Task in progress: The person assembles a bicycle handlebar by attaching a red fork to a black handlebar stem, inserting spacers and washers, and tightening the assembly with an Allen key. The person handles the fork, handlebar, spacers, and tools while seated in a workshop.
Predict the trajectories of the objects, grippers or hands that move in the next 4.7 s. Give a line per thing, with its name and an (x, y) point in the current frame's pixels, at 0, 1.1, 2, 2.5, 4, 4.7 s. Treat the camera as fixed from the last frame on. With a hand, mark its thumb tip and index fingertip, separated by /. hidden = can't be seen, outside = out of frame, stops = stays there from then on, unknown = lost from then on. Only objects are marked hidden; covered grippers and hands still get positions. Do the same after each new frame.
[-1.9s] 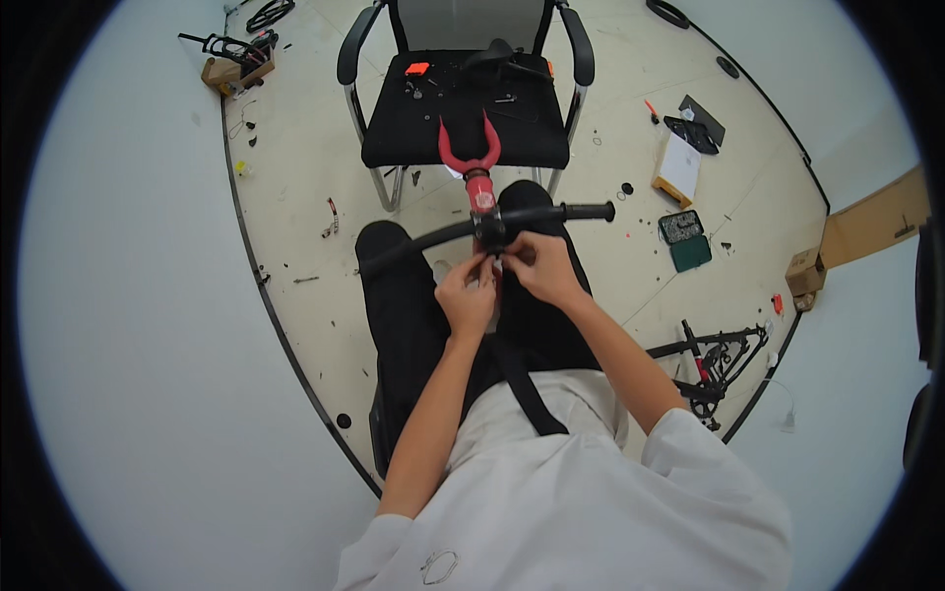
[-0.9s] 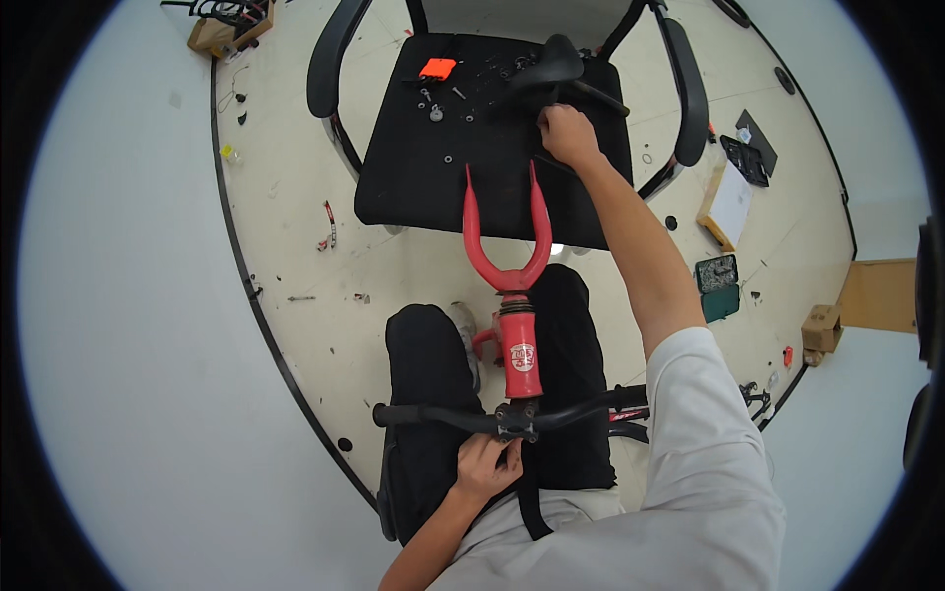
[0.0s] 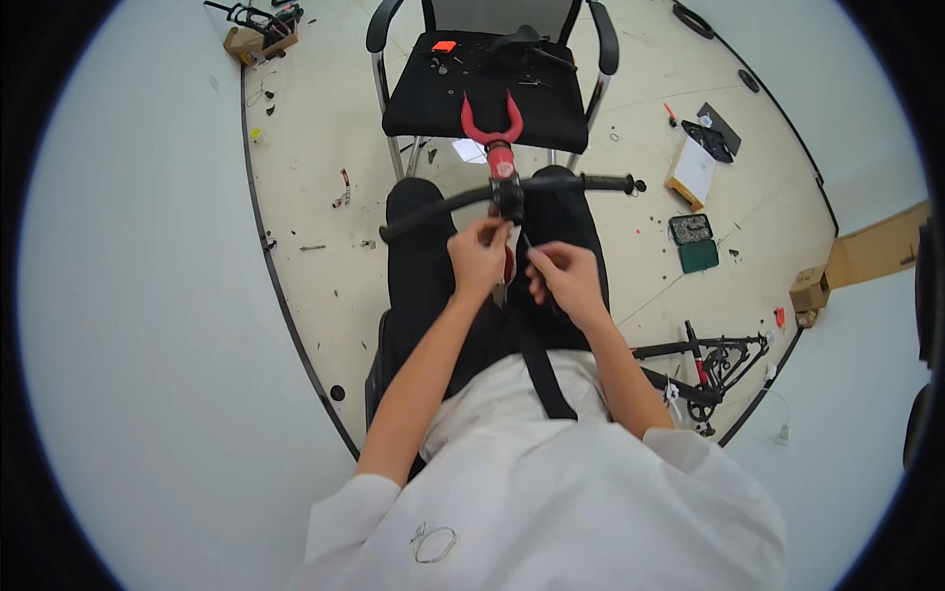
Allen key: (532, 260) (533, 233) (533, 96) (600, 207) (566, 244) (549, 223)
round black stem cap: (506, 222) (514, 214) (509, 290) (519, 256) (527, 252) (521, 230)
silver stem bolt: hidden hidden (529, 93) (568, 200) (524, 238) (522, 216)
left hand: (507, 226)/(504, 227) (512, 216)/(508, 214) (497, 295)/(493, 287) (512, 254)/(515, 246) (522, 253)/(522, 248) (513, 232)/(514, 225)
right hand: (532, 254)/(527, 260) (529, 218)/(521, 229) (533, 96)/(537, 95) (577, 211)/(575, 207) (534, 262)/(542, 253) (527, 237)/(535, 230)

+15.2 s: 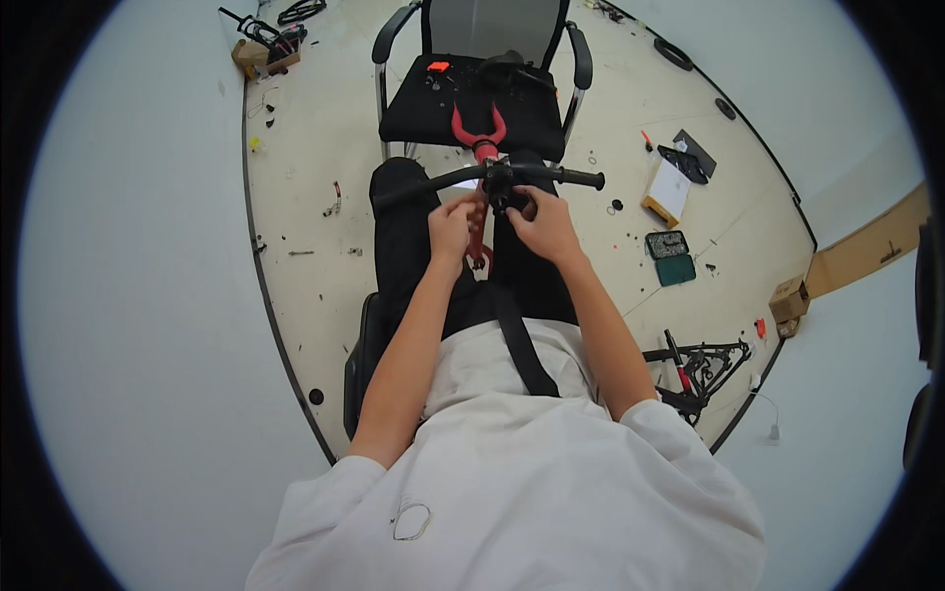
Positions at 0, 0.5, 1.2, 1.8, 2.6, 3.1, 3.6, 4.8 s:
left hand: (472, 204)/(483, 194) (472, 213)/(483, 204) (479, 219)/(490, 216) (499, 204)/(507, 211) stops
right hand: (512, 214)/(518, 196) (506, 228)/(515, 201) (509, 235)/(516, 228) (513, 221)/(503, 235) (514, 211)/(496, 222) (511, 259)/(514, 248) (509, 243)/(507, 246) (503, 228)/(504, 243)

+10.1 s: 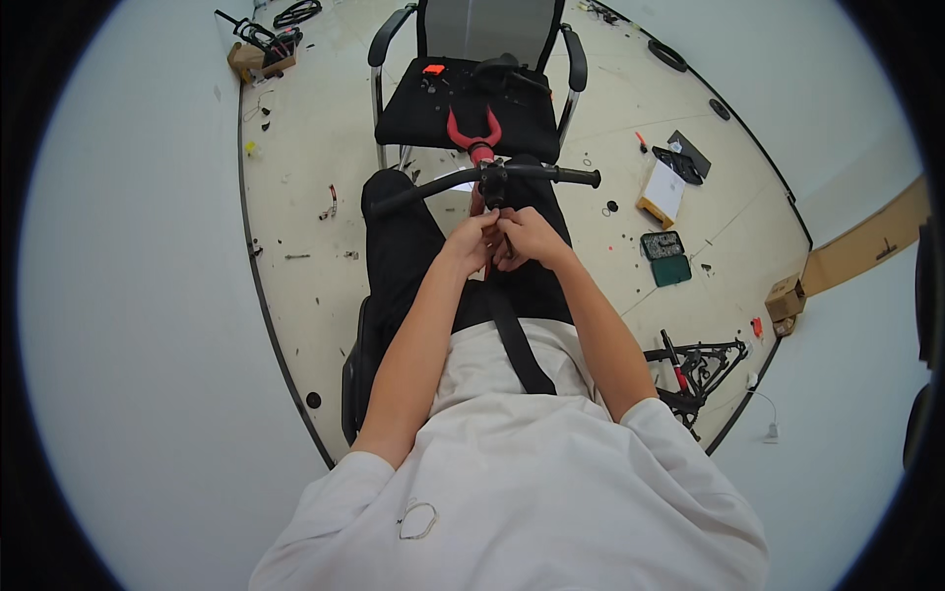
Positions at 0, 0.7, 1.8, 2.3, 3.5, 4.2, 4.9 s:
red bike frame with fork and black handlebar: (483, 157) (483, 157) (483, 157) (483, 157) (462, 164) (468, 169) (470, 166)
Allen key: (505, 238) (505, 237) (501, 237) (542, 209) (522, 189) (525, 191) (534, 240)
round black stem cap: (493, 197) (493, 197) (493, 197) (493, 197) (467, 203) (473, 208) (489, 199)
left hand: (496, 208)/(505, 213) (507, 200)/(501, 213) (504, 204)/(499, 215) (456, 195)/(444, 186) (470, 216)/(457, 173) (472, 221)/(462, 189) (484, 213)/(466, 191)
right hand: (499, 223)/(495, 236) (507, 265)/(510, 243) (497, 276)/(505, 263) (574, 231)/(568, 224) (542, 190)/(539, 186) (545, 192)/(535, 190) (548, 250)/(539, 241)

